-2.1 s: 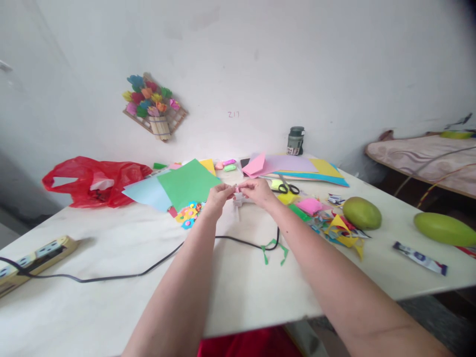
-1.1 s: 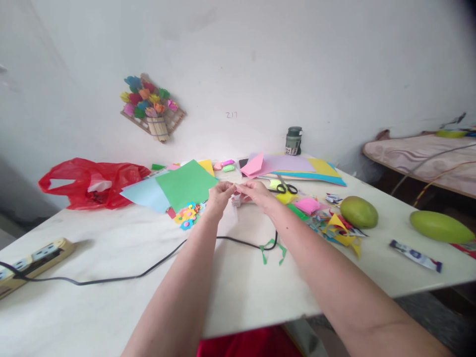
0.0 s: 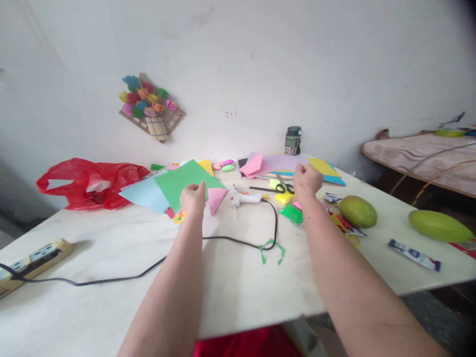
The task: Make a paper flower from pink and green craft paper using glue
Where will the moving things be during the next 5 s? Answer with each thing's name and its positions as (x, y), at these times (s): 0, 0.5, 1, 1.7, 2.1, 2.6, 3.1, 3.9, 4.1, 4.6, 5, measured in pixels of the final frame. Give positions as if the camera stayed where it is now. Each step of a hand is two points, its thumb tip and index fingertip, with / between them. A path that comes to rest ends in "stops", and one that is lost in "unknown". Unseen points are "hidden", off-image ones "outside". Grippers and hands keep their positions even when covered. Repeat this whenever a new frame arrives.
pink paper cone: (216, 199) (219, 195) (219, 192) (228, 182) (234, 175) (217, 194) (209, 188) (212, 188) (216, 188) (219, 189) (223, 191)
left hand: (204, 183)/(203, 191) (217, 208)/(214, 197) (214, 207)/(215, 196) unknown
right hand: (301, 167)/(296, 172) (294, 173)/(291, 178) (256, 181)/(252, 182) (236, 192)/(234, 191) (234, 181)/(233, 187) (219, 203)/(226, 210) (215, 211)/(223, 216) (217, 198)/(220, 212) (216, 199)/(220, 208) (220, 193)/(220, 201) (226, 188)/(231, 197)

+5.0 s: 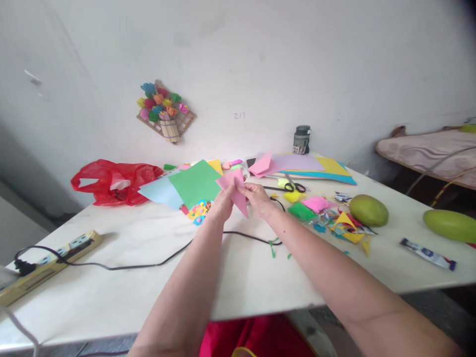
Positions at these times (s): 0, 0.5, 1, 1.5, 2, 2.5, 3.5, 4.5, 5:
pink paper cone: (235, 188) (235, 188) (238, 185) (246, 180) (236, 182) (236, 183) (234, 188) stops
left hand: (235, 179)/(243, 177) (234, 180)/(243, 177) (216, 178)/(218, 182) (231, 184)/(227, 195) (245, 188)/(251, 189) (243, 194)/(239, 189) (241, 195)/(235, 189) (237, 197)/(231, 187) (242, 200)/(236, 188)
right hand: (237, 186)/(242, 195) (239, 185)/(242, 192) (242, 184)/(246, 190) (252, 176)/(254, 181) (243, 185)/(241, 186) (251, 181)/(249, 173) (245, 187)/(241, 183) (238, 196)/(234, 195) (240, 199)/(239, 199)

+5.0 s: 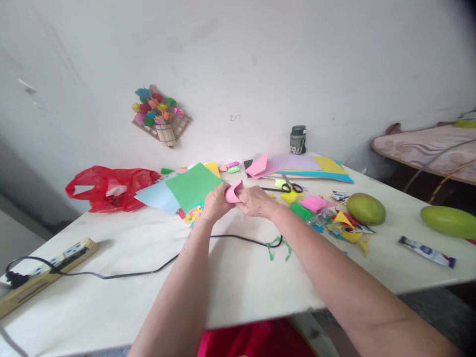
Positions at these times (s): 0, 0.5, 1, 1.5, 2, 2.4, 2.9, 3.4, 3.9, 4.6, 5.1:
pink paper cone: (233, 192) (232, 193) (234, 193) (225, 187) (231, 193) (236, 193) (234, 190) (237, 186) (233, 183) (232, 185) (231, 191)
left hand: (238, 203)/(233, 191) (237, 199)/(231, 191) (240, 200)/(234, 189) (235, 192)/(224, 186) (238, 194)/(232, 188) (242, 196)/(236, 188) (227, 185)/(235, 196) (233, 189)/(233, 204) (227, 185)/(231, 199) (225, 185)/(231, 202) (228, 186)/(231, 207)
right hand: (236, 202)/(236, 202) (242, 202)/(238, 201) (244, 202)/(238, 202) (242, 190)/(232, 182) (237, 191)/(232, 183) (241, 188)/(233, 187) (232, 183)/(239, 194) (232, 177)/(237, 189) (233, 171)/(236, 180) (229, 192)/(237, 193) (228, 190)/(234, 195)

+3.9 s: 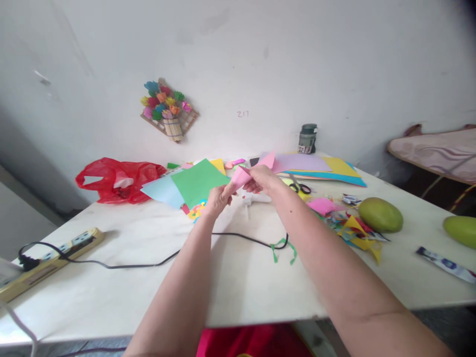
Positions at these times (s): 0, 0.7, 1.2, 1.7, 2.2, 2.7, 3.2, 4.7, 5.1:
left hand: (233, 183)/(236, 197) (230, 182)/(236, 200) (234, 184)/(236, 205) (236, 185)/(233, 204) (230, 181)/(230, 200) (224, 178)/(227, 201) (234, 186)/(227, 201) (243, 191)/(232, 183) (249, 191)/(237, 188)
right hand: (239, 169)/(242, 177) (234, 189)/(243, 191) (234, 187)/(240, 193) (234, 187)/(240, 191) (234, 183)/(240, 190) (238, 181)/(242, 187) (240, 183)/(240, 187) (239, 178)/(253, 180) (237, 174)/(248, 184)

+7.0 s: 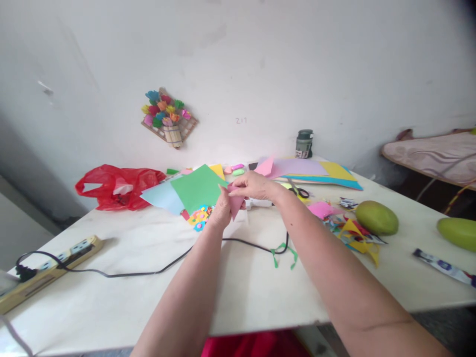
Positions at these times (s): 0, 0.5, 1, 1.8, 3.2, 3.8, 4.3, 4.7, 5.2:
pink paper cone: (235, 200) (234, 205) (225, 195) (225, 189) (227, 191) (213, 190) (215, 189) (215, 187) (219, 188)
left hand: (220, 185)/(244, 189) (226, 182)/(244, 192) (208, 181)/(232, 185) (209, 183)/(232, 185) (209, 185)/(235, 191) (201, 186)/(221, 184) (200, 185)/(221, 184) (202, 184)/(220, 183) (214, 180)/(221, 183)
right hand: (232, 194)/(239, 199) (236, 200)/(239, 205) (234, 180)/(228, 176) (226, 215)/(227, 212) (241, 208)/(237, 206) (262, 193)/(257, 192) (247, 200)/(245, 200) (225, 215)/(227, 217) (236, 205)/(237, 206)

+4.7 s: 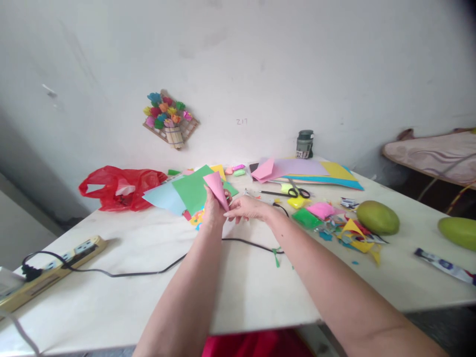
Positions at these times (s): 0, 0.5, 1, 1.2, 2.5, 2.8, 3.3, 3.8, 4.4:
white hot glue gun: (251, 203) (251, 203) (251, 203) (251, 202) (254, 184) stops
left hand: (204, 184)/(221, 184) (216, 180)/(222, 184) (213, 183)/(216, 183) (213, 185)/(215, 182) stops
right hand: (227, 215)/(229, 217) (238, 205)/(238, 206) (247, 193)/(252, 192) (263, 204)/(262, 198) (252, 197)/(257, 196) (252, 197)/(255, 195) (253, 198)/(252, 193) stops

